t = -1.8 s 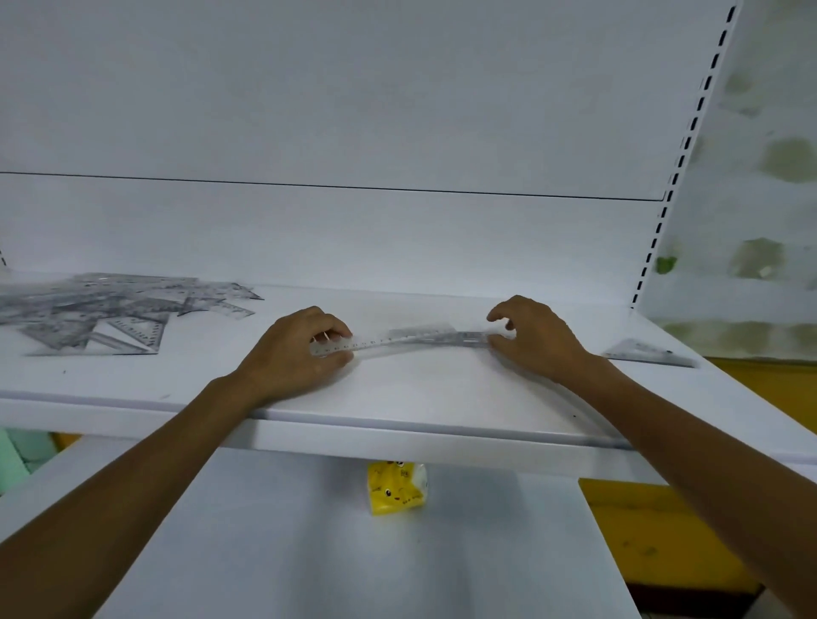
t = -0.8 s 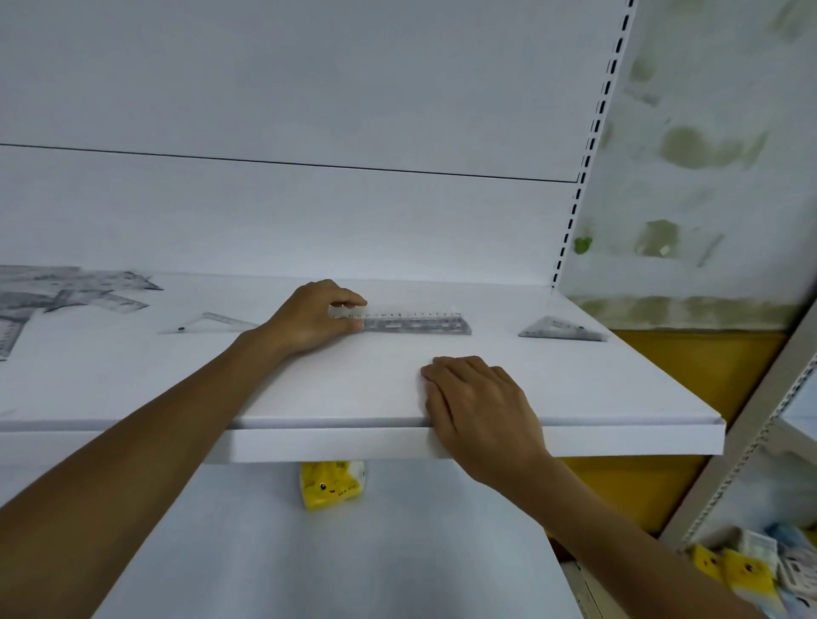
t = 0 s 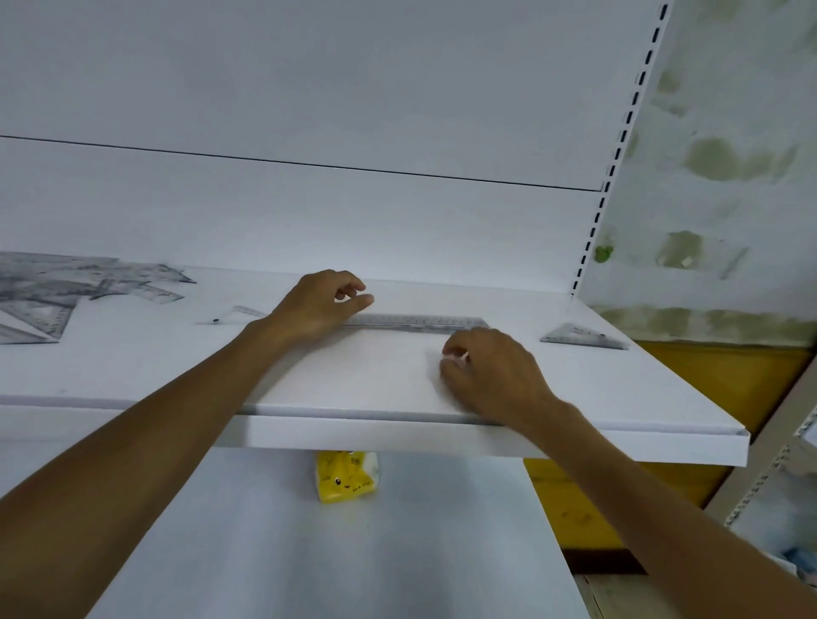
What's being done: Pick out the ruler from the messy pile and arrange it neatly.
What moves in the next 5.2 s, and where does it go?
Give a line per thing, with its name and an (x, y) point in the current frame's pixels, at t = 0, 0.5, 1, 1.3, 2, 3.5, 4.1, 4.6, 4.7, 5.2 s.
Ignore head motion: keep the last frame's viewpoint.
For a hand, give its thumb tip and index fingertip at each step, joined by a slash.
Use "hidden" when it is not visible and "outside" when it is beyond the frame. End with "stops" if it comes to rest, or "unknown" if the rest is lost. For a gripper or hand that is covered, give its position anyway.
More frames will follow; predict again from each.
clear straight ruler: hidden hidden hidden hidden outside (288, 317) (259, 303) (308, 301) (335, 290) (410, 304)
clear straight ruler: hidden hidden hidden hidden (25, 234) (395, 300) (371, 316) (384, 318) stops
left hand: (370, 297)/(366, 290) (13, 310)/(15, 287) outside outside outside (268, 331)/(270, 307) (234, 318)/(236, 294) (287, 314)/(289, 293) (310, 306)/(312, 287) (387, 312)/(381, 298)
right hand: (443, 352)/(442, 347) (133, 221)/(134, 207) outside/(7, 221) (24, 279)/(50, 264) (35, 229)/(38, 223) (390, 314)/(394, 292) (367, 324)/(370, 309) (414, 338)/(410, 313) (433, 342)/(428, 323) (450, 361)/(442, 348)

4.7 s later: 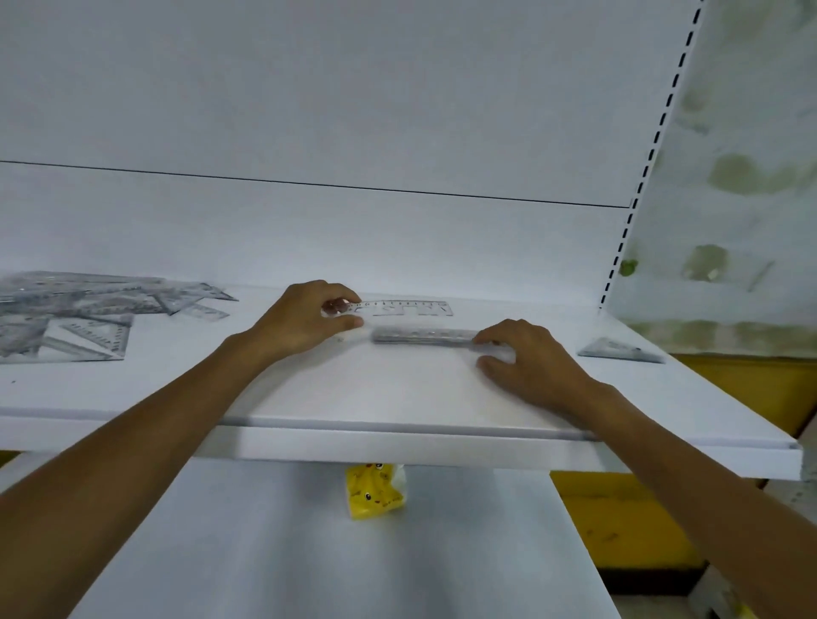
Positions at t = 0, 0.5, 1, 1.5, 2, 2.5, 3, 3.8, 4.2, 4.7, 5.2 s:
clear straight ruler: (387, 308) (456, 320) (469, 327) (473, 333) (431, 332) hidden hidden hidden hidden hidden hidden
clear ruler with bold numbers: hidden hidden hidden hidden hidden hidden hidden outside outside outside (203, 269)
clear ruler with wavy pattern: hidden hidden hidden hidden hidden hidden hidden outside outside outside (244, 231)
left hand: (360, 323)/(360, 304) (431, 328)/(424, 315) (445, 330)/(439, 318) (446, 343)/(437, 332) (379, 316)/(374, 305) (99, 303)/(103, 295) outside outside outside (20, 290)/(33, 255) (229, 282)/(246, 242)
right hand: (479, 358)/(472, 339) (498, 376)/(487, 364) (497, 379)/(487, 366) (496, 379)/(489, 366) (463, 334)/(458, 328) (193, 266)/(190, 256) (120, 279)/(128, 270) (87, 280)/(104, 290) (107, 258)/(89, 248) (144, 257)/(157, 234) (360, 268)/(367, 254)

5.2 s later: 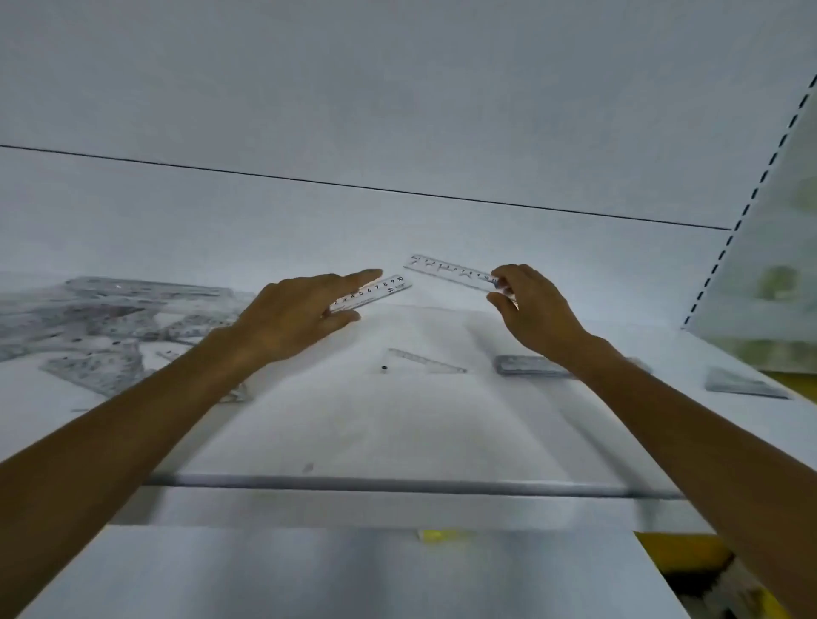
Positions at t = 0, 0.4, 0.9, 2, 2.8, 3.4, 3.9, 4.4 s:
clear ruler with bold numbers: (350, 300) (455, 339) (512, 338) (559, 324) (619, 357) (624, 366) (577, 367) hidden
clear ruler with wavy pattern: (457, 273) (652, 336) (685, 369) (811, 413) (811, 413) hidden hidden hidden
left hand: (358, 310)/(377, 264) (445, 351)/(452, 321) (481, 351)/(476, 321) (525, 340)/(522, 313) (591, 368)/(587, 349) (596, 368)/(584, 343) (526, 344)/(525, 335) (227, 366)/(239, 349)
right hand: (490, 293)/(492, 278) (611, 336)/(608, 317) (614, 351)/(605, 337) (643, 393)/(627, 370) (656, 434)/(640, 416) (659, 433)/(639, 413) (624, 389)/(612, 380) (336, 309)/(333, 302)

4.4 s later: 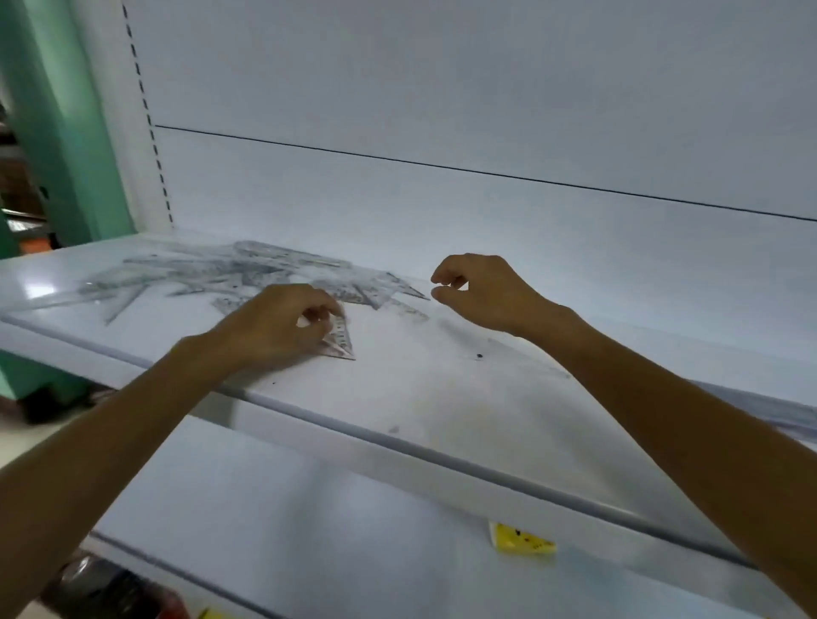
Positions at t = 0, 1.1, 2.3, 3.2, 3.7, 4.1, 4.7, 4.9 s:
clear ruler with bold numbers: hidden (176, 255) (393, 260) (660, 394) (709, 441) (705, 435) (743, 381) (786, 375)
clear wavy-edged ruler: hidden (272, 250) (478, 253) (788, 375) (768, 398) (760, 407) outside outside
left hand: (330, 324)/(342, 311) (181, 272)/(187, 259) (377, 295)/(389, 263) (585, 399)/(590, 364) (608, 432)/(621, 399) (611, 434)/(617, 399) (645, 383)/(639, 352) (683, 383)/(683, 350)
right hand: (432, 286)/(430, 280) (316, 270)/(325, 260) (525, 290)/(544, 264) (746, 384)/(743, 349) (719, 395)/(711, 367) (712, 404)/(704, 379) (812, 444)/(806, 432) outside/(804, 485)

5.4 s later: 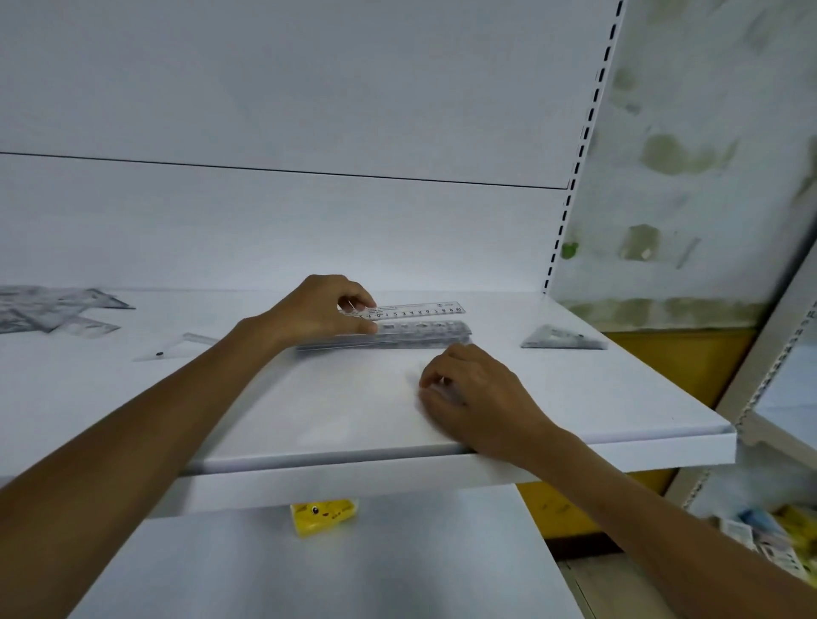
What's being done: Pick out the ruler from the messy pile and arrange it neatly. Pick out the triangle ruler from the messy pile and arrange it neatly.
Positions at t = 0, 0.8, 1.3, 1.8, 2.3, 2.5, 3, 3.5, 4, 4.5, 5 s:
small clear triangle ruler: hidden hidden hidden (46, 326) (46, 326) (29, 327) (25, 295) (23, 280) (191, 269) (436, 284) (569, 308)
small clear triangle ruler: hidden hidden hidden outside outside outside outside outside (1, 266) (341, 315) (494, 344)
left hand: (375, 332)/(376, 308) (363, 336)/(363, 306) (135, 337)/(141, 310) outside outside outside outside outside outside/(12, 246) (339, 340)/(349, 284) (514, 360)/(495, 309)
right hand: (422, 382)/(422, 381) (428, 380)/(424, 380) (254, 309)/(246, 305) outside outside outside outside outside (134, 282)/(162, 246) (421, 301)/(441, 260) (569, 327)/(583, 292)

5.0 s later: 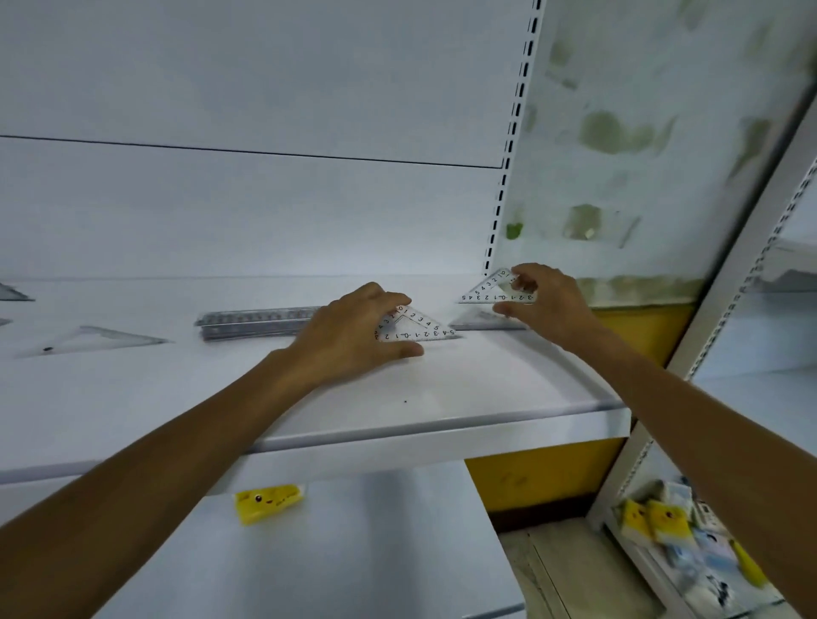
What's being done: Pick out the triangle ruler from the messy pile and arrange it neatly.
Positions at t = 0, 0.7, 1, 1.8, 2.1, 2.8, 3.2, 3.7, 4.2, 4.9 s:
small clear triangle ruler: (498, 290) (478, 316) (489, 320) (489, 320) hidden hidden hidden hidden hidden hidden
small clear triangle ruler: (411, 328) (408, 336) (410, 327) (487, 303) (489, 310) (491, 315) hidden hidden hidden hidden
left hand: (426, 344)/(413, 293) (426, 347)/(408, 302) (424, 339)/(406, 295) (498, 317)/(482, 278) (501, 319)/(479, 288) (498, 324)/(475, 285) (409, 273)/(405, 259) outside outside outside
right hand: (493, 309)/(509, 273) (480, 324)/(481, 311) (501, 315)/(500, 292) (512, 378)/(500, 374) (515, 377)/(501, 373) (516, 375)/(500, 372) (452, 318)/(448, 304) (55, 298)/(38, 276) outside outside

